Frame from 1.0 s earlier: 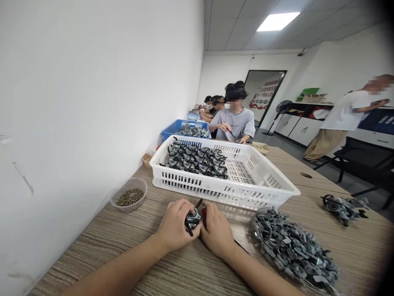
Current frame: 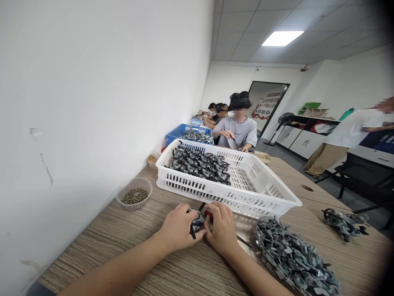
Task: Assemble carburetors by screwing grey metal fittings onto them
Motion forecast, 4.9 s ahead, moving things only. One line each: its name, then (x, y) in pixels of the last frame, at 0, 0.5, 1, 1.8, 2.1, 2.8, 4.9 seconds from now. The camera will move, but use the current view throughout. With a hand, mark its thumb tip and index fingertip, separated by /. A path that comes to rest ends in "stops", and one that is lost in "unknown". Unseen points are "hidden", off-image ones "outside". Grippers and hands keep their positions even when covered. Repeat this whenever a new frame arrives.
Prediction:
left hand: (203, 232)/(195, 223) (201, 230)/(196, 222) (206, 235)/(200, 222) (203, 230)/(197, 220) (202, 229)/(196, 221) (201, 226)/(195, 220) (198, 221)/(194, 220)
right hand: (210, 217)/(205, 207) (199, 158)/(200, 152) (178, 143)/(181, 140) (193, 135)/(196, 134) (200, 149)/(202, 148) unknown

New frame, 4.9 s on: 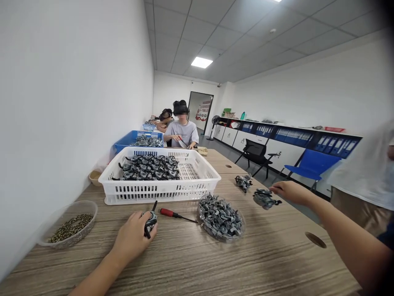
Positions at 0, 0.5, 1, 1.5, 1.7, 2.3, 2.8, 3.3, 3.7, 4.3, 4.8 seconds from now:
silver reel-like assembly with a metal arm: (265, 198) (247, 199) (244, 197) (236, 195) (238, 196) (241, 202) stops
small black lever: hidden hidden hidden (260, 216) (260, 216) (260, 216) (260, 216) (260, 216) (265, 225) (273, 239) (272, 243)
right hand: (269, 185)/(271, 185) (250, 188)/(256, 196) (247, 189)/(250, 191) (242, 193)/(243, 192) (245, 195)/(246, 195) (256, 199)/(258, 198) (264, 177)/(266, 177) (259, 211)/(259, 216) (253, 216)/(255, 221) (258, 229)/(262, 228) (257, 232)/(265, 232)

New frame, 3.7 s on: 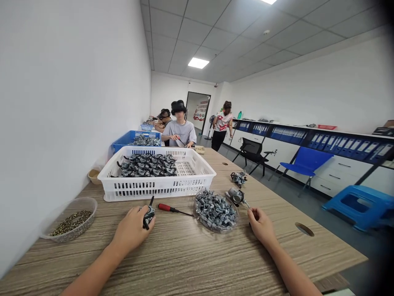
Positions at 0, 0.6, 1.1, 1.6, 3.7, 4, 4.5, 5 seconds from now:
small black lever: (254, 215) (261, 227) (259, 229) (256, 229) hidden hidden (246, 226) (247, 228)
left hand: (152, 217)/(147, 219) (152, 217)/(147, 219) (153, 217)/(147, 219) (154, 217)/(147, 209) (155, 216)/(145, 205) (154, 216)/(147, 207) (157, 222)/(152, 217) (155, 228)/(151, 218)
right hand: (246, 209)/(248, 214) (251, 221)/(255, 221) (250, 224)/(258, 224) (258, 222)/(265, 225) (324, 168)/(323, 170) (277, 198)/(275, 207) (239, 225)/(240, 229) (242, 227)/(243, 226)

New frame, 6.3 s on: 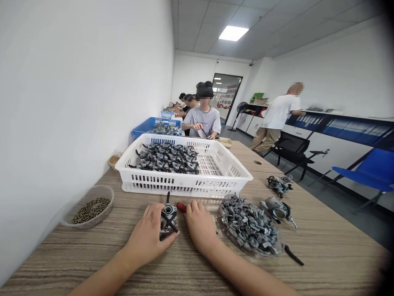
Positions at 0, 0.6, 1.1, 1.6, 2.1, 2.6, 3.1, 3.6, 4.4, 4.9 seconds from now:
black and grey carburetor body: (168, 220) (169, 221) (167, 217) (168, 217) (170, 222) (171, 219) (172, 218) (173, 213) stops
red-handled screwdriver: (183, 208) hidden hidden hidden hidden (191, 211) stops
left hand: (173, 230)/(167, 210) (173, 229)/(174, 214) (170, 223)/(167, 214) (171, 225)/(164, 211) (170, 227)/(170, 214) (167, 223)/(165, 215) (168, 222)/(166, 218) (165, 215)/(165, 207) (169, 217)/(161, 194) (165, 214)/(156, 191)
right hand: (191, 213)/(189, 213) (191, 215)/(186, 199) (192, 216)/(186, 200) (182, 217)/(178, 200) (170, 232)/(168, 207) (171, 227)/(172, 205) (171, 223)/(172, 205) (210, 194)/(211, 190) (249, 222)/(248, 213) (252, 218)/(241, 205)

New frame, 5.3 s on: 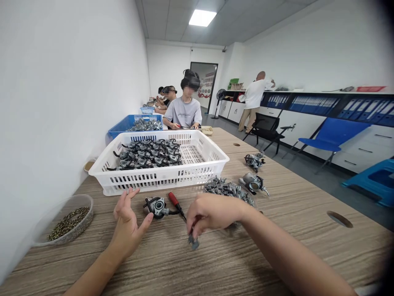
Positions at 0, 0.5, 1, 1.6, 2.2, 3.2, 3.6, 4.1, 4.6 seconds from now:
black and grey carburetor body: (157, 207) (157, 207) (155, 210) (154, 214) (149, 215) (152, 218) (150, 216) (143, 211) (150, 213)
small grey metal fitting: (193, 242) (174, 259) (176, 264) (167, 266) (163, 266) (163, 264) (164, 265) stops
left hand: (149, 210)/(139, 192) (157, 221)/(146, 191) (154, 218)/(161, 202) (156, 220)/(155, 202) (153, 212)/(144, 209) (158, 231)/(153, 206) (157, 224)/(150, 206) (149, 208)/(146, 197) (150, 206)/(147, 205)
right hand: (191, 242)/(189, 239) (173, 258)/(172, 250) (182, 287)/(172, 257) (173, 291)/(165, 262) (167, 290)/(162, 259) (164, 290)/(162, 256) (166, 294)/(162, 260) (167, 295)/(163, 260) (169, 295)/(164, 262)

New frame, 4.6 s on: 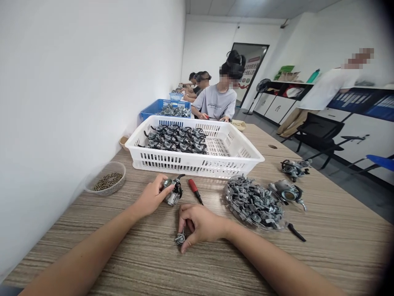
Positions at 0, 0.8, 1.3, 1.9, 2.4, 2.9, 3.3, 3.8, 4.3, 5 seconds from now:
black and grey carburetor body: (172, 191) (174, 197) (170, 198) (168, 199) (171, 199) (177, 204) (175, 208) (174, 205) (173, 203) (170, 204)
small grey metal fitting: (180, 238) (178, 237) (178, 235) (179, 231) (191, 197) (188, 202) (183, 204) (183, 203) (180, 202) (179, 202)
left hand: (173, 184)/(169, 183) (171, 189)/(176, 184) (161, 195)/(177, 191) (159, 211)/(176, 189) (173, 212)/(176, 189) (184, 214)/(178, 196) (183, 220)/(183, 199) (182, 216)/(181, 201) (182, 217)/(180, 200) (175, 213)/(178, 206)
right hand: (182, 261)/(179, 235) (180, 259)/(179, 232) (179, 257)/(177, 228) (181, 248)/(177, 228) (190, 203)/(188, 195) (184, 209)/(185, 199) (181, 210)/(183, 201) (180, 208)/(183, 201) (184, 206)/(178, 198) (180, 207)/(179, 200)

